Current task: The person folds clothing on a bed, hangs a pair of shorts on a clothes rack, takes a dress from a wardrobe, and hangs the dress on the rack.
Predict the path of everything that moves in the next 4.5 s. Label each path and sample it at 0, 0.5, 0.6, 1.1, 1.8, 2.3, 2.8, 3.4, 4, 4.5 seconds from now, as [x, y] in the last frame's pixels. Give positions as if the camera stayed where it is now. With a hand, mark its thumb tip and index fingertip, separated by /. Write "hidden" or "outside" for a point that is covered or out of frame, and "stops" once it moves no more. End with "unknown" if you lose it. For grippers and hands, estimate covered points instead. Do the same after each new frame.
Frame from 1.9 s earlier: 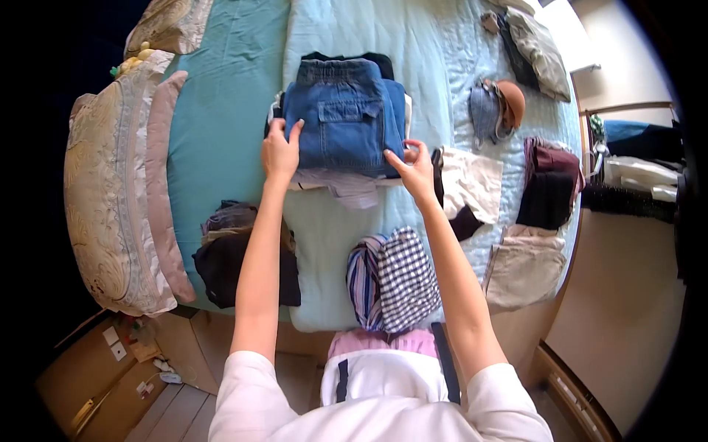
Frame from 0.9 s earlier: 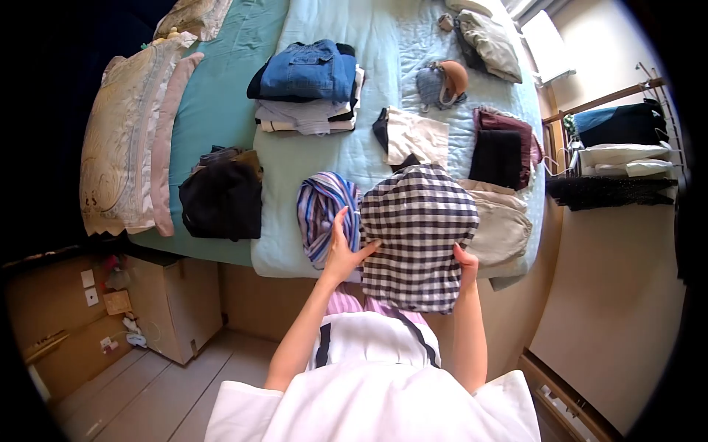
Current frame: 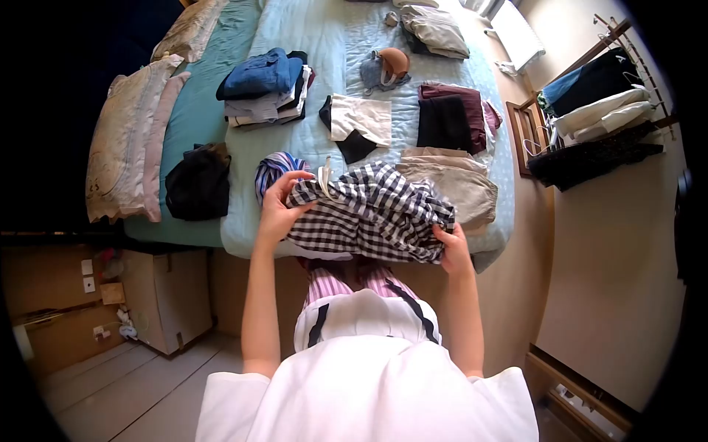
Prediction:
black and white checkered shorts: [371, 214] [341, 184] [324, 166] [328, 128] [262, 162] [321, 202] [233, 174] [204, 113] [230, 74] [258, 74]
left hand: [317, 201]/[313, 174] [349, 159]/[348, 129] [283, 101]/[280, 65] [210, 72]/[198, 71] [213, 179]/[235, 77] [295, 241]/[293, 203] [184, 171]/[203, 168] [185, 121]/[171, 108] [203, 59]/[201, 53] [238, 80]/[227, 68]
right hand: [434, 222]/[431, 210] [366, 194]/[385, 152] [409, 148]/[413, 130] [454, 52]/[456, 39] [327, 140]/[332, 63] [322, 137]/[315, 144] [281, 195]/[277, 181] [232, 117]/[252, 72] [265, 38]/[273, 34] [288, 87]/[300, 70]

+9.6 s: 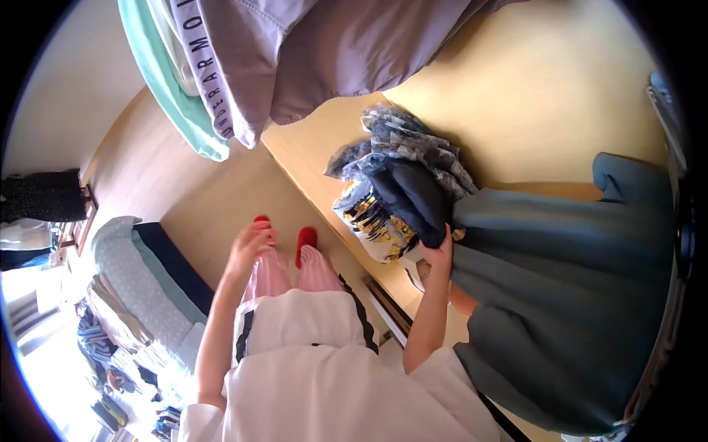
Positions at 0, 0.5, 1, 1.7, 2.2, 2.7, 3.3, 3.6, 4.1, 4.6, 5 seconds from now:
folded black tulle garment: [412, 199] [356, 268] [290, 249] [323, 135] [330, 128] [341, 114] stops
gray and black patterned dress: [409, 141] [409, 141] [409, 141] [409, 141] [409, 141] [400, 160] [354, 176] [280, 220] [209, 289] [139, 294] [118, 365]
left hand: [265, 233]/[266, 222] [328, 249]/[349, 248] [237, 233]/[258, 234] [303, 124]/[299, 105] [334, 112]/[317, 93] [322, 98]/[308, 81] [313, 192]/[325, 198] [271, 237]/[282, 239] [181, 307]/[191, 292] [99, 378]/[71, 369] unknown
right hand: [444, 219]/[433, 215] [393, 312]/[387, 304] [325, 291]/[324, 280] [318, 165]/[347, 152] [386, 170]/[416, 153] [426, 180]/[439, 173] [321, 241]/[321, 224] [343, 282]/[355, 268] [285, 302]/[272, 273] [167, 362]/[162, 326] [100, 377]/[96, 339]

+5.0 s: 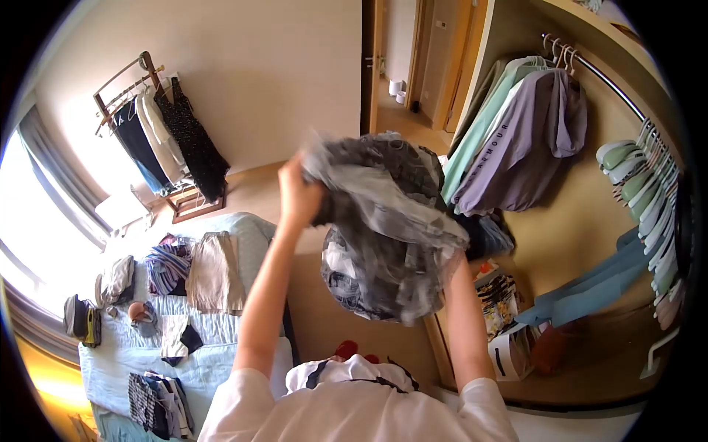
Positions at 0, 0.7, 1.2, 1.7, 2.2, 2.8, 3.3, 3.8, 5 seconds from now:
gray and black patterned dress: [387, 227] [410, 226] [333, 218] [398, 212] [347, 228] [310, 185] [289, 202] [231, 227] [341, 217]
left hand: [319, 173]/[323, 150] [323, 215]/[313, 146] [300, 110]/[299, 104] [335, 190]/[295, 146] [315, 140]/[321, 133] [238, 76]/[282, 87] [236, 96]/[252, 98] [165, 105]/[199, 150] [304, 172]/[300, 164]
right hand: [425, 199]/[416, 195] [432, 156]/[426, 145] [382, 138]/[403, 105] [412, 82]/[398, 89] [425, 161]/[427, 162] [388, 134]/[387, 119] [295, 283]/[252, 245] [309, 207]/[311, 148] [393, 67]/[380, 73]

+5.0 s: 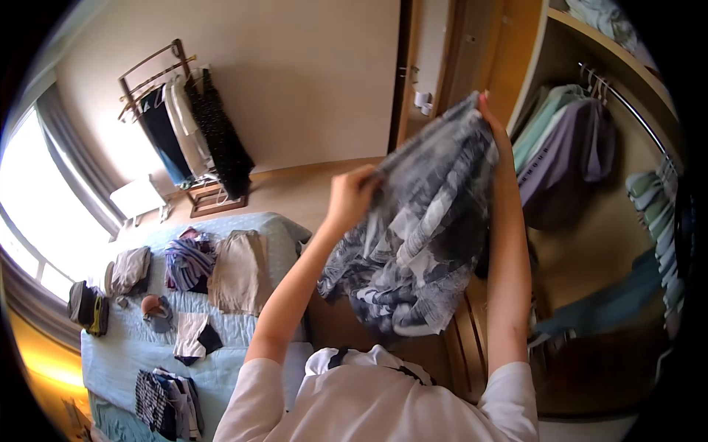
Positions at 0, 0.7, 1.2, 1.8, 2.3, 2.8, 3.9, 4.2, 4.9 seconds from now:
gray and black patterned dress: [415, 227] [397, 189] [330, 306] [279, 369] [333, 245] [422, 195] [435, 221] [440, 224] [472, 219]
left hand: [378, 178]/[373, 169] [366, 126]/[360, 119] [295, 321]/[297, 298] [206, 355]/[180, 330] [271, 248]/[263, 231] [392, 156]/[380, 135] [445, 156]/[451, 91] [464, 136]/[443, 87] [417, 167]/[388, 163]
right hand: [483, 89]/[464, 91] [477, 183]/[481, 160] [378, 238]/[363, 240] [318, 354]/[310, 335] [405, 140]/[389, 146] [473, 84]/[456, 88] [469, 131]/[470, 118] [480, 139]/[481, 131] [522, 111]/[521, 99]

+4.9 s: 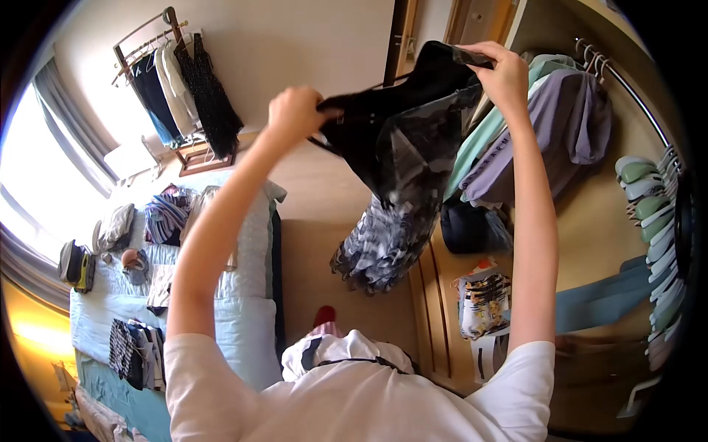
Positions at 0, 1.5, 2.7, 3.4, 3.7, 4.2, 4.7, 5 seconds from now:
gray and black patterned dress: [404, 171] hidden [300, 108] [309, 98] [285, 77] [262, 71] [231, 50] [219, 56]

